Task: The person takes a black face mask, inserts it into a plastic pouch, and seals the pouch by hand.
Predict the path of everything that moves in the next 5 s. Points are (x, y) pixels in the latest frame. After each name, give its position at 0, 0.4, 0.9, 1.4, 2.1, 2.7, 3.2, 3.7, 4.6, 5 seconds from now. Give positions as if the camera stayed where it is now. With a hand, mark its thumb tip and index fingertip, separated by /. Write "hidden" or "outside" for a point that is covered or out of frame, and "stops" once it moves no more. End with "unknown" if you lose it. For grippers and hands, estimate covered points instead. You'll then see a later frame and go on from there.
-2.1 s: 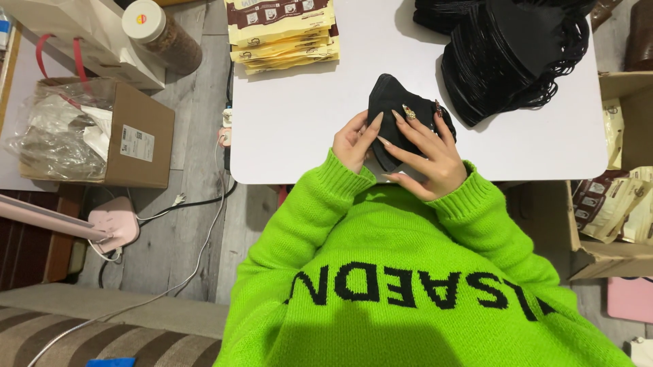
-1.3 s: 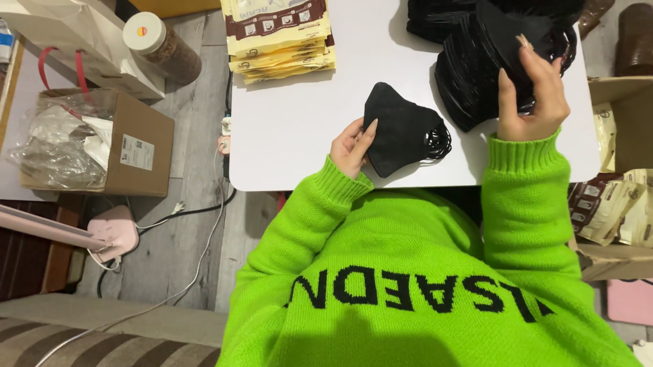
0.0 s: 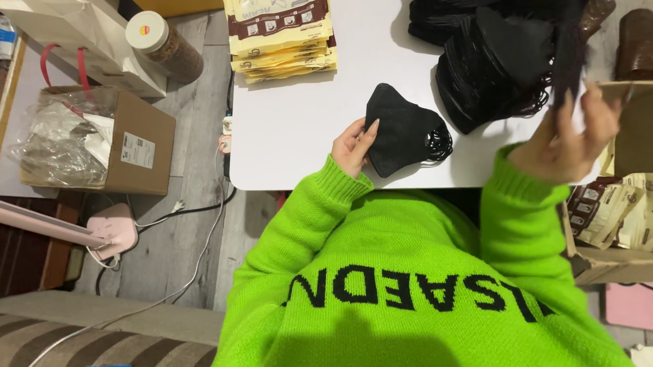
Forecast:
small stack of black face masks: (401, 131) (388, 130) (389, 130) (398, 132) (399, 130) (401, 132) (401, 133) (401, 132) (387, 132) (385, 130)
black face mask: (567, 56) (417, 122) (408, 126) (402, 129) (401, 129) hidden hidden hidden hidden hidden
black face mask: (516, 46) (516, 46) (516, 46) (516, 46) (516, 46) (523, 49) (523, 52) (538, 50) (421, 123) (411, 123)
left hand: (375, 128)/(379, 116) (374, 131)/(375, 117) (365, 128)/(368, 114) (365, 131)/(368, 115) (375, 130)/(376, 114) (374, 131)/(378, 117) (374, 131)/(378, 116) (375, 130)/(379, 115) (372, 130)/(373, 116) (364, 129)/(366, 113)
right hand: (552, 99)/(557, 101) (417, 147)/(398, 142) (412, 155)/(389, 152) (402, 164)/(380, 159) (384, 188)/(387, 150) (504, 79)/(535, 50) (511, 79)/(532, 55) (536, 73)/(547, 55) (422, 139)/(408, 140) (412, 146)/(392, 140)

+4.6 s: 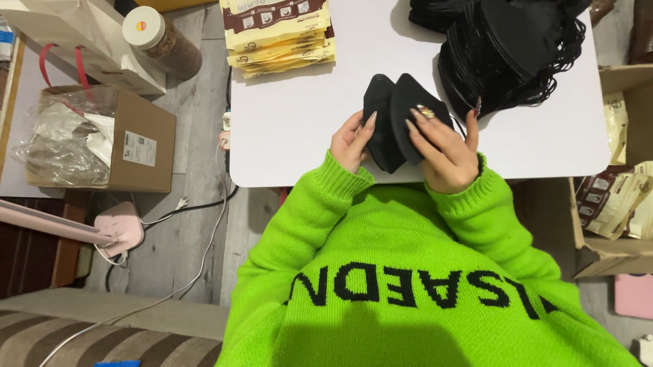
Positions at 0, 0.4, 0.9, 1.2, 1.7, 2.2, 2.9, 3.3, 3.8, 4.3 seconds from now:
small stack of black face masks: (386, 124) (384, 122) (394, 122) (395, 123) stops
black face mask: (418, 114) (408, 115) (398, 118) (399, 119) (400, 120) (401, 120) (398, 120) hidden hidden hidden
left hand: (370, 122)/(372, 108) (363, 121)/(364, 105) (361, 122)/(363, 106) (361, 123)/(364, 106) (363, 123)/(365, 105) (364, 122)/(366, 106) (382, 126)/(376, 102) (383, 130)/(384, 111) (382, 129)/(381, 110) (379, 126)/(379, 109)
right hand: (420, 131)/(405, 133) (409, 139)/(389, 132) (400, 153)/(375, 144) (397, 158)/(374, 142) (393, 164)/(379, 141) (379, 175)/(379, 144) (390, 174)/(387, 152) (517, 71)/(563, 41) (509, 69)/(525, 47) (519, 68)/(528, 48)

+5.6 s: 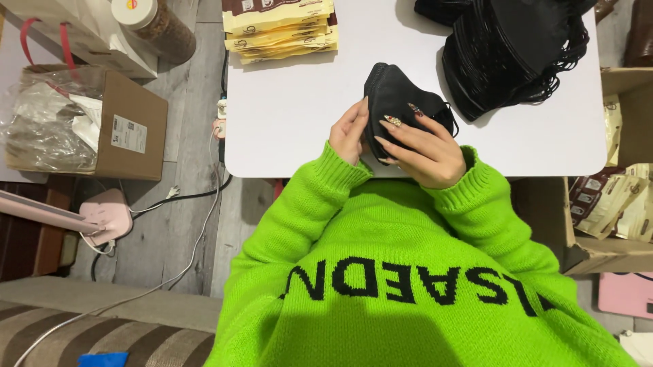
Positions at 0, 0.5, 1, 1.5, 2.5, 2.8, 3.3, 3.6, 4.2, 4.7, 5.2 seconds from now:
small stack of black face masks: (396, 112) (400, 111) (414, 128) (413, 127) (393, 118) (394, 118) (394, 116) (385, 119) (391, 116) stops
black face mask: (531, 33) (531, 33) (531, 33) (531, 33) (524, 33) (536, 30) (593, 42) (406, 109) (399, 110) (395, 113) (394, 115)
left hand: (363, 111)/(364, 95) (385, 117)/(376, 92) (412, 144)/(407, 116) (404, 137)/(402, 113) (381, 117)/(376, 97) (382, 118)/(377, 98) (372, 114)/(373, 95) (360, 116)/(362, 99) (357, 112)/(360, 94) (359, 111)/(362, 91) (368, 120)/(368, 96)
right hand: (385, 156)/(380, 146) (385, 172)/(385, 149) (405, 146)/(435, 99) (421, 134)/(448, 98) (513, 65)/(548, 28) (543, 53)/(557, 30) (571, 91)/(570, 86) (410, 143)/(392, 138) (402, 139)/(383, 137) (398, 148)/(377, 143) (388, 164)/(377, 144)

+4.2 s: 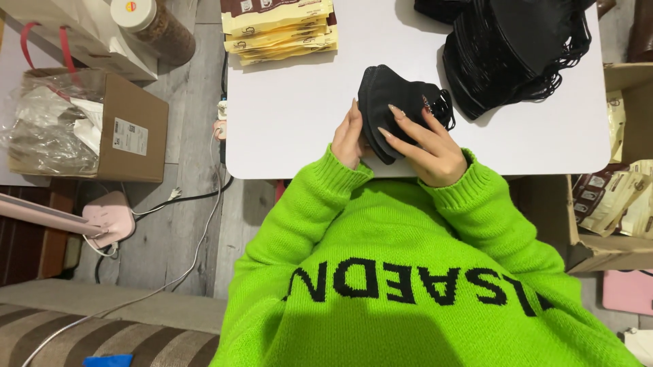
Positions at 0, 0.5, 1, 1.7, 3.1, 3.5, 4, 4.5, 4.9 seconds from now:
black face mask: (531, 29) (531, 29) (531, 29) (533, 24) (579, 53) (405, 109) (398, 112) (397, 114) hidden
left hand: (357, 110)/(360, 92) (359, 110)/(361, 89) (368, 118)/(367, 94) (372, 115)/(373, 95) (372, 115)/(374, 94) (362, 110)/(364, 89) (366, 115)/(368, 92) (370, 117)/(371, 94) (370, 114)/(374, 95)
right hand: (402, 138)/(383, 136) (398, 147)/(377, 142) (389, 164)/(377, 143) (517, 58)/(557, 25) (576, 79)/(588, 73) (406, 151)/(382, 135) (397, 157)/(372, 138) (379, 173)/(373, 140) (498, 76)/(523, 48)

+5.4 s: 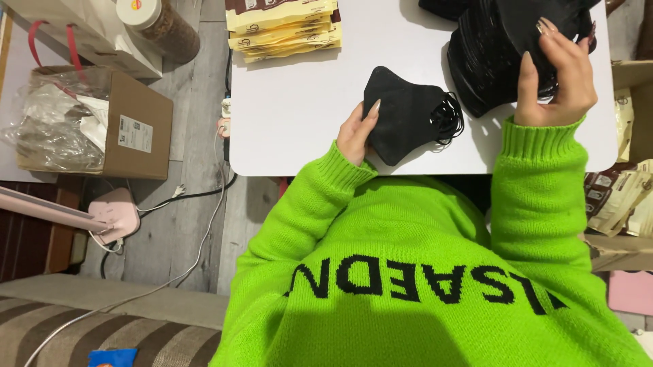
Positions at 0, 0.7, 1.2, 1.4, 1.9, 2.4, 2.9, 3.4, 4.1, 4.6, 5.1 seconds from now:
small stack of black face masks: (402, 115) (402, 115) (397, 115) (385, 116) (400, 114) (400, 116) (420, 127) (418, 129) (405, 119) (402, 120) (399, 115)
black face mask: (539, 24) (553, 20) (468, 87) (418, 102) (404, 111) hidden hidden hidden hidden hidden hidden
black face mask: hidden hidden (535, 28) (535, 28) (535, 28) (535, 28) (535, 28) (535, 28) (536, 26) (556, 14) (597, 73)
left hand: (375, 113)/(380, 94) (376, 110)/(382, 92) (374, 112)/(379, 93) (369, 114)/(370, 93) (367, 112)/(370, 91) (391, 129)/(381, 92) (412, 143)/(410, 115) (405, 138)/(399, 111) (391, 122)/(383, 103) (389, 121)/(381, 102) (362, 109)/(371, 94)
right hand: (528, 56)/(540, 38) (542, 47)/(555, 37) (472, 131)/(447, 121) (414, 143)/(393, 136) (404, 157)/(387, 148) (420, 150)/(425, 129) (424, 139)/(448, 104) (453, 129)/(479, 95) (528, 52)/(566, 16) (551, 49)/(583, 20) (586, 111)/(571, 106)

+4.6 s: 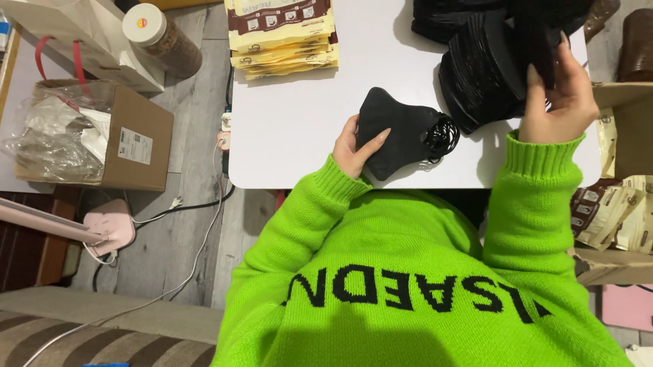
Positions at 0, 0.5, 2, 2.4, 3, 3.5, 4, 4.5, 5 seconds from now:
small stack of black face masks: (397, 133) (394, 127) (392, 127) (412, 134) (399, 130) (392, 131) stops
black face mask: (538, 36) (577, 90) (392, 125) hidden hidden hidden hidden hidden hidden
black face mask: hidden (519, 47) (519, 47) (519, 47) (519, 47) (511, 50) (509, 50) (525, 44) (474, 93)
left hand: (384, 133)/(377, 115) (359, 121)/(367, 107) (374, 139)/(366, 110) (399, 150)/(396, 126) (384, 139)/(373, 119) (377, 130)/(372, 118) (377, 131)/(373, 117) (377, 129)/(374, 115) (359, 120)/(369, 105)
right hand: (535, 67)/(563, 42) (571, 125)/(555, 120) (381, 184)/(376, 159) (412, 150)/(433, 115) (470, 121)/(506, 89) (503, 79)/(551, 37) (493, 82)/(531, 49) (533, 81)/(563, 42) (459, 151)/(446, 157)

